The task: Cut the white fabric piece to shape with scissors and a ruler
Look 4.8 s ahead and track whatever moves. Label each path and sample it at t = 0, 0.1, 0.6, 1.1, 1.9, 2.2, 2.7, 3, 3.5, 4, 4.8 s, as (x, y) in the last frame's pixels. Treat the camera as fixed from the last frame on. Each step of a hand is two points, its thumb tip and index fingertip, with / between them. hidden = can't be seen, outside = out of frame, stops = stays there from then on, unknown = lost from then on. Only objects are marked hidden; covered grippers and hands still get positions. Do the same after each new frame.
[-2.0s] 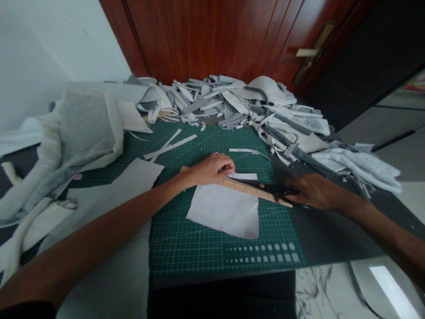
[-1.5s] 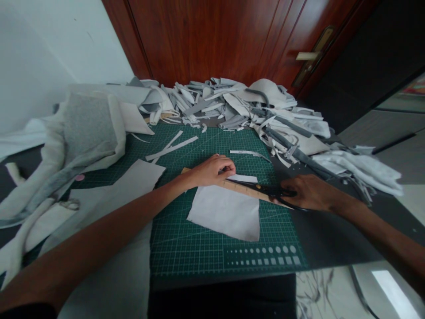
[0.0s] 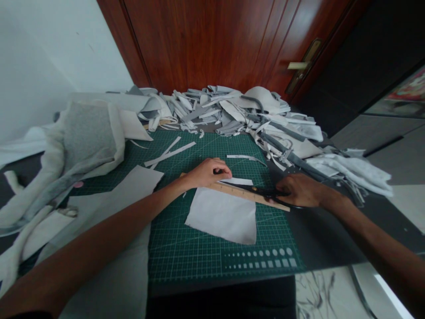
black tailor scissors: (256, 189) (256, 190) (248, 188) (247, 187) (246, 187) (245, 186) (244, 186) stops
left hand: (232, 176)/(230, 180) (232, 176)/(230, 180) (232, 175)/(230, 179) (232, 175)/(231, 178) (223, 177)/(222, 179) stops
right hand: (271, 197)/(288, 200) (271, 197)/(288, 199) (263, 195)/(280, 197) (261, 195)/(276, 195) (260, 194)/(278, 195) (259, 194)/(275, 194) stops

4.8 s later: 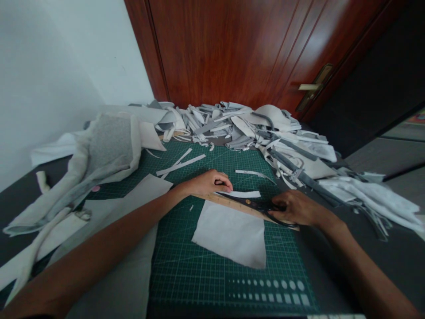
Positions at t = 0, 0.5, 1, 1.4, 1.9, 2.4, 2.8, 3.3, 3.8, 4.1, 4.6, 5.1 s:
black tailor scissors: (250, 203) (250, 203) (249, 204) (246, 202) (245, 201) (242, 200) (241, 201) (240, 200) (247, 196) (253, 190) (251, 186) (250, 182)
narrow white fabric strip: (242, 194) (242, 194) (240, 194) (240, 195) (238, 194) (237, 193) (236, 193) (236, 192) (219, 167) (225, 169) (214, 156) (214, 156)
left hand: (233, 193)/(231, 194) (232, 192)/(232, 194) (221, 193)/(221, 193) (223, 193)/(222, 194) (220, 192)/(220, 192) (220, 192)/(220, 193) (220, 192)/(220, 194) (220, 192)/(220, 192) (211, 158)/(206, 164) (218, 159)/(212, 168) (201, 156)/(204, 145) (224, 196)/(226, 196)
right hand: (268, 211)/(283, 215) (268, 211)/(283, 215) (269, 212)/(282, 215) (266, 212)/(276, 214) (263, 211)/(276, 213) (259, 209)/(272, 212) (258, 209)/(272, 213) (258, 209)/(274, 214) (263, 203)/(277, 209) (269, 197)/(278, 201) (267, 195)/(276, 198) (265, 193)/(276, 198)

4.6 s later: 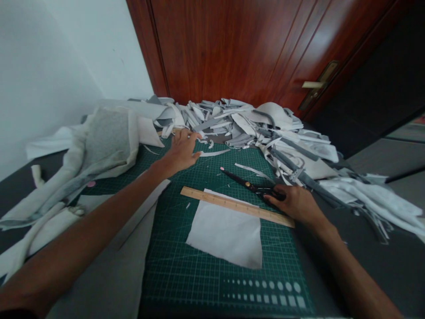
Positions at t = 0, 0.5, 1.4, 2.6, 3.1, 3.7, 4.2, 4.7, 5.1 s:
black tailor scissors: (250, 185) (249, 181) (243, 182) (249, 175) (273, 165) (249, 188) (242, 196) (242, 198) (240, 199)
wooden ruler: (236, 206) (237, 205) (232, 203) (231, 170) stops
white fabric piece: (226, 230) (226, 230) (226, 230) (227, 222) (227, 211) (225, 210) (226, 218) (227, 224) (226, 228)
left hand: (200, 154)/(203, 142) (221, 195)/(224, 195) (204, 196)/(207, 190) (214, 198)/(211, 192) (220, 183)/(214, 195) (216, 182)/(213, 193) (218, 188)/(213, 200) (221, 193)/(221, 201) (222, 194)/(221, 202)
right hand: (265, 195)/(274, 198) (263, 192)/(275, 198) (257, 194)/(269, 200) (259, 192)/(269, 203) (262, 191)/(273, 201) (260, 205)/(267, 203) (260, 207)/(267, 205) (259, 211)/(266, 207) (257, 212)/(265, 210)

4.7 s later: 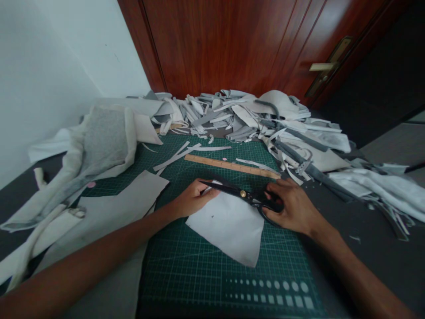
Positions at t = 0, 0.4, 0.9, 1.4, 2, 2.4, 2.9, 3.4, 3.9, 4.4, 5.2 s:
black tailor scissors: (244, 194) (242, 195) (241, 195) (241, 195) (246, 185) (274, 168) (251, 186) (254, 187) (255, 189) (253, 183) (252, 181)
white fabric piece: (227, 223) (227, 227) (226, 228) (226, 228) (225, 223) (227, 210) (225, 205) (226, 205) (226, 205) (225, 199) (229, 200)
left hand: (221, 190)/(222, 199) (222, 191)/(222, 200) (222, 191)/(222, 200) (220, 191)/(220, 201) (222, 186)/(217, 198) (216, 175)/(217, 185) (214, 173)/(220, 178) (214, 171)/(220, 180) (213, 173)/(221, 182) (209, 165)/(211, 176) (219, 177)/(225, 178)
right hand: (262, 208)/(270, 204) (261, 209)/(269, 206) (259, 210)/(268, 207) (258, 209)/(270, 209) (262, 199)/(275, 207) (268, 190)/(277, 195) (268, 199)/(276, 194) (271, 198)/(279, 192) (272, 200)/(277, 195) (269, 195)/(277, 190) (268, 193)/(276, 190)

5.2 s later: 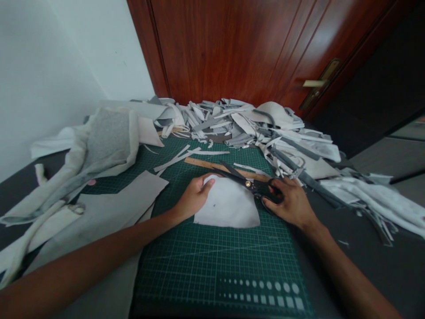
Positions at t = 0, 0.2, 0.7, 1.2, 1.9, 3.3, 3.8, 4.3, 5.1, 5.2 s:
black tailor scissors: (249, 184) (252, 186) (252, 190) (250, 190) (253, 189) (252, 192) (252, 191) (258, 182) (256, 192) (256, 194)
white fabric piece: (226, 201) (227, 198) (228, 201) (227, 203) (227, 203) (228, 205) (228, 205) (228, 212) (226, 217) (226, 217)
left hand: (217, 179)/(223, 180) (216, 175)/(222, 177) (215, 178)/(222, 183) (216, 181)/(223, 185) (217, 180)/(226, 182) (215, 186)/(224, 188) (217, 183)/(224, 186) (221, 185)/(225, 186) stops
right hand: (264, 197)/(271, 194) (268, 197)/(276, 193) (270, 199)/(276, 192) (269, 199)/(272, 188) (270, 198)/(274, 188) (269, 198)/(276, 187) (269, 198)/(276, 189) (271, 195)/(277, 194) (271, 200)/(277, 199) (271, 201)/(277, 199)

